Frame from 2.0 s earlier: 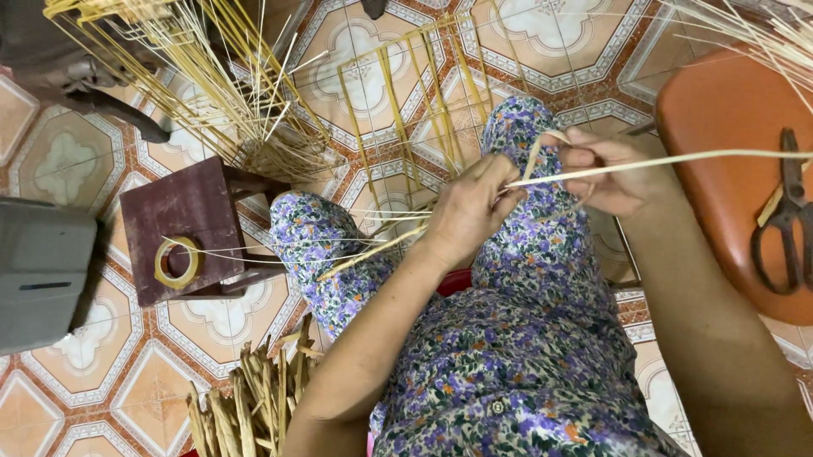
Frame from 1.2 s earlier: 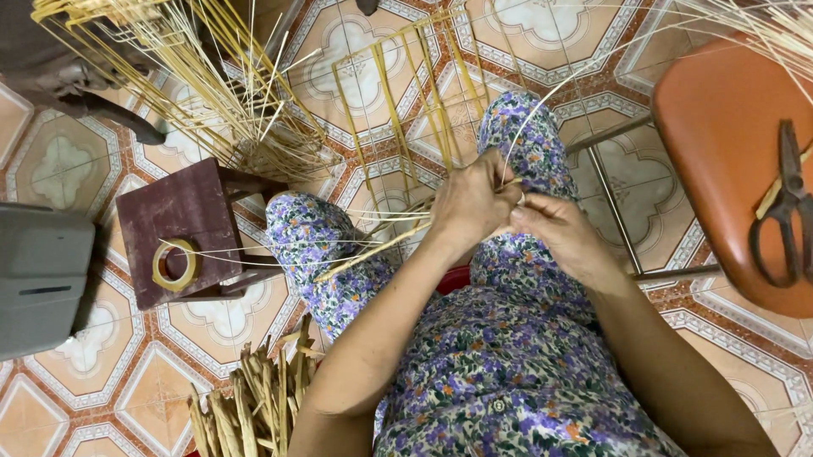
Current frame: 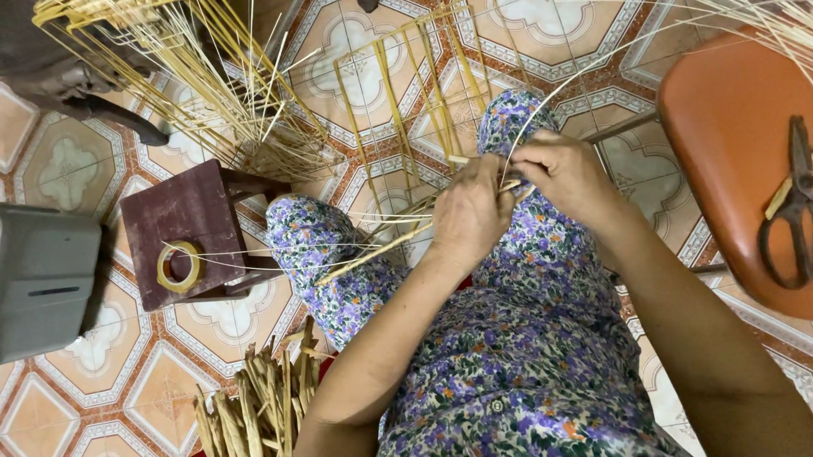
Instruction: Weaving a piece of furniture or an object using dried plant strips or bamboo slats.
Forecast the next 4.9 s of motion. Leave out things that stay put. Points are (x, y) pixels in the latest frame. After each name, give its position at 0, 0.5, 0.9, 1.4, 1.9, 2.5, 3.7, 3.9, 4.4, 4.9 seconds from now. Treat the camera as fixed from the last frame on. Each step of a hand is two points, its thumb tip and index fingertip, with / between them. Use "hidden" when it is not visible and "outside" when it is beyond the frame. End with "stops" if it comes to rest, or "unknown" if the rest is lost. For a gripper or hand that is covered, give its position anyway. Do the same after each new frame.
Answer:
yellow wire frame with white reed spokes: (413, 226) (412, 227) (412, 225) (411, 225) (410, 229) (410, 227) (418, 220) (406, 229) (402, 233) (391, 237)
black metal scissors: (796, 201) (796, 201) (796, 201) (796, 201) (796, 201) (796, 201) (803, 201) (793, 198) (730, 255) (582, 217)
thin tan binding strip: (508, 184) (515, 194) (516, 187) (524, 196) (545, 181) (551, 168) (531, 66) (545, 72) (512, 68) (518, 71)
left hand: (499, 191)/(497, 175) (508, 198)/(492, 188) (507, 198)/(504, 195) (504, 199)/(505, 202) (506, 199)/(505, 198) (514, 205)/(501, 192) (520, 153)/(521, 161) (518, 155)/(519, 153) (510, 151)/(511, 155) (509, 153)/(513, 147)
right hand: (517, 164)/(515, 163) (519, 180)/(512, 185) (526, 192)/(525, 184) (533, 195)/(530, 196) (577, 181)/(574, 181) (658, 132)/(647, 155) (806, 221)/outside (794, 240)/outside (719, 296)/(736, 239) (588, 245)/(590, 197)

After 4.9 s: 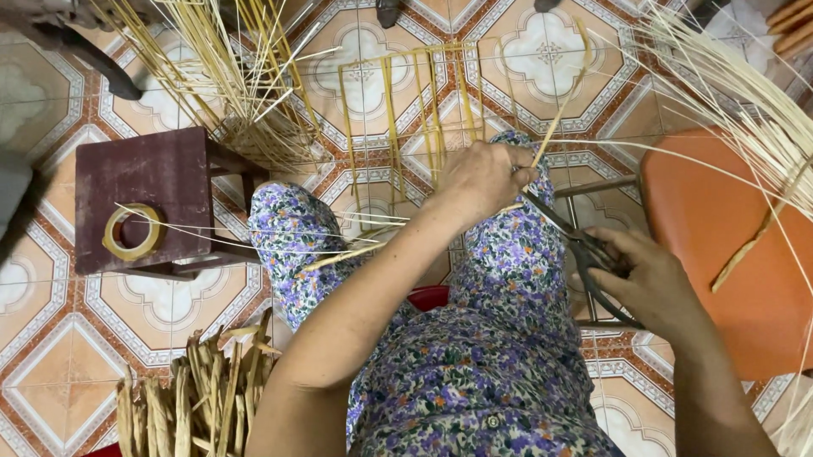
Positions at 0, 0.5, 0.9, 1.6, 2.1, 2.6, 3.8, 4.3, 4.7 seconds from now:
yellow wire frame with white reed spokes: (400, 228) (411, 229) (436, 212) (403, 216) (419, 226) (430, 224) (432, 255) (424, 159) (427, 99)
black metal scissors: (584, 250) (616, 269) (757, 304) (737, 295) stops
thin tan binding strip: (563, 104) (552, 98) (531, 109) (494, 136) (457, 207) (432, 184) (428, 230) (433, 208) (442, 167)
left hand: (535, 176)/(537, 172) (525, 167)/(525, 173) (489, 162)/(483, 160) (475, 170)/(472, 154) (440, 235)/(440, 234) (449, 192)/(441, 189) (440, 235)/(431, 250) (432, 188)/(412, 169) (430, 151)/(437, 97)
right hand: (581, 278)/(590, 236) (624, 293)/(622, 255) (748, 331)/(774, 314) (509, 120)/(496, 119) (492, 204)/(487, 207) (455, 218)/(477, 233) (428, 227)/(430, 240) (429, 164)/(413, 161) (422, 132)/(412, 132)

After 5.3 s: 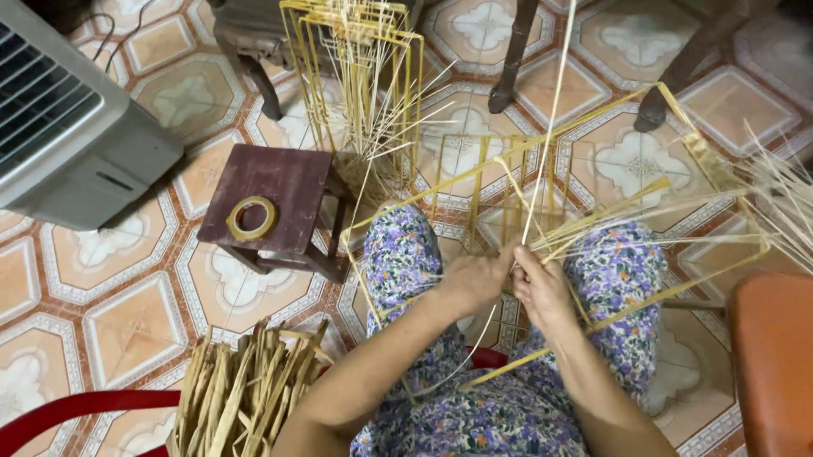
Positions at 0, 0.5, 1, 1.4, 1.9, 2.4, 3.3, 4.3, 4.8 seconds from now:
yellow wire frame with white reed spokes: (546, 241) (537, 249) (537, 253) (531, 256) (531, 252) (536, 251) (542, 254) (543, 253) (546, 245)
thin tan binding strip: (522, 257) (515, 262) (513, 257) (513, 266) (542, 307) (504, 227) (531, 261) (533, 269) (526, 238)
left hand: (496, 273)/(513, 238) (370, 188)/(364, 187) (509, 250)/(497, 256) (503, 269)/(507, 242) (516, 264)/(502, 265) (504, 268)/(499, 271) (526, 257)/(531, 254) (532, 269)/(536, 264) (525, 248)/(518, 245)
right hand: (518, 254)/(514, 260) (520, 249)/(507, 253) (520, 251)/(506, 256) (538, 262)/(517, 261) (572, 339)/(571, 337) (523, 263)/(519, 269) (531, 262)/(535, 276) (537, 279)/(542, 274) (533, 246)/(526, 240)

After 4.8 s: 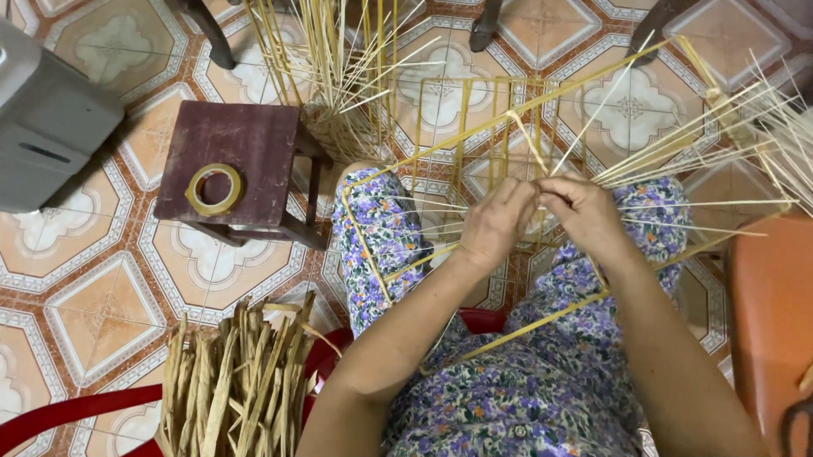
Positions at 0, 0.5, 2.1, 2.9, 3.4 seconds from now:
yellow wire frame with white reed spokes: (559, 197) (550, 204) (445, 93) (316, 100) (336, 109)
bare yellow wire frame: (470, 137) (470, 137) (470, 137) (470, 137) (488, 174)
thin tan binding strip: (536, 190) (541, 211) hidden hidden hidden
left hand: (537, 201)/(529, 198) (524, 222)/(519, 218) (407, 108)/(406, 108) (311, 86)/(276, 66) (319, 75)/(293, 54)
right hand: (543, 198)/(535, 192) (551, 198)/(559, 196) (627, 41)/(594, 49) (368, 73)/(374, 34) (503, 248)/(513, 244)

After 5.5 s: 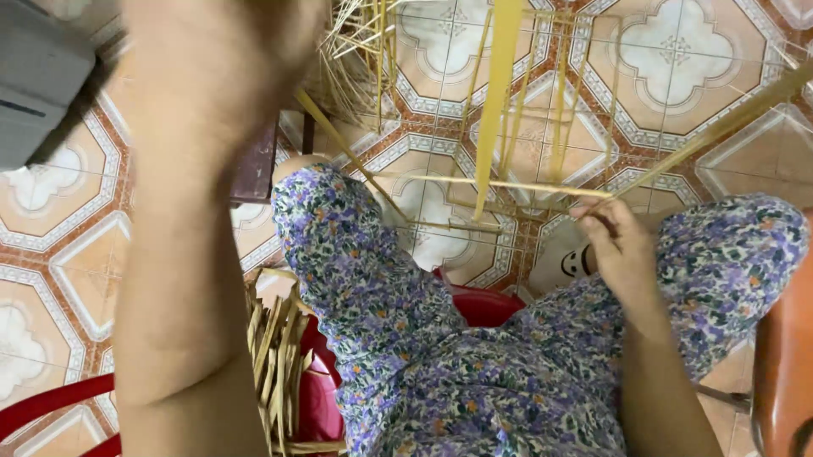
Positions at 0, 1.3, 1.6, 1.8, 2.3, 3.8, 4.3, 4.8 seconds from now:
bare yellow wire frame: (508, 152) hidden (537, 162) (543, 209) (509, 226) (521, 230) stops
wide dried plant strip: hidden hidden hidden hidden (161, 185) (557, 235) (548, 268) (546, 251)
left hand: (319, 18)/(300, 1) (397, 221)/(393, 203) (243, 306)/(201, 298) (224, 317)/(214, 315) (186, 218)/(184, 203) (555, 253)/(550, 242) (547, 268)/(540, 260) (545, 242)/(541, 238)

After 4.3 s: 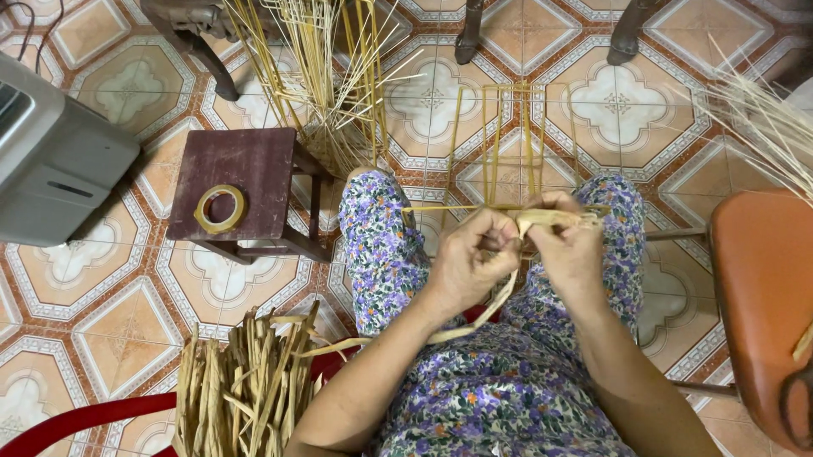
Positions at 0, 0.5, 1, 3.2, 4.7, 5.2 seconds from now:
wide dried plant strip: (514, 248) (509, 231) (517, 222) (297, 262) hidden (506, 280)
left hand: (511, 243)/(505, 238) (506, 222)/(502, 221) (515, 226)/(507, 218) (218, 158)/(233, 161) (432, 289)/(441, 279) (381, 217)/(382, 202)
right hand: (528, 219)/(527, 213) (524, 222)/(522, 208) (530, 221)/(522, 213) outside unknown

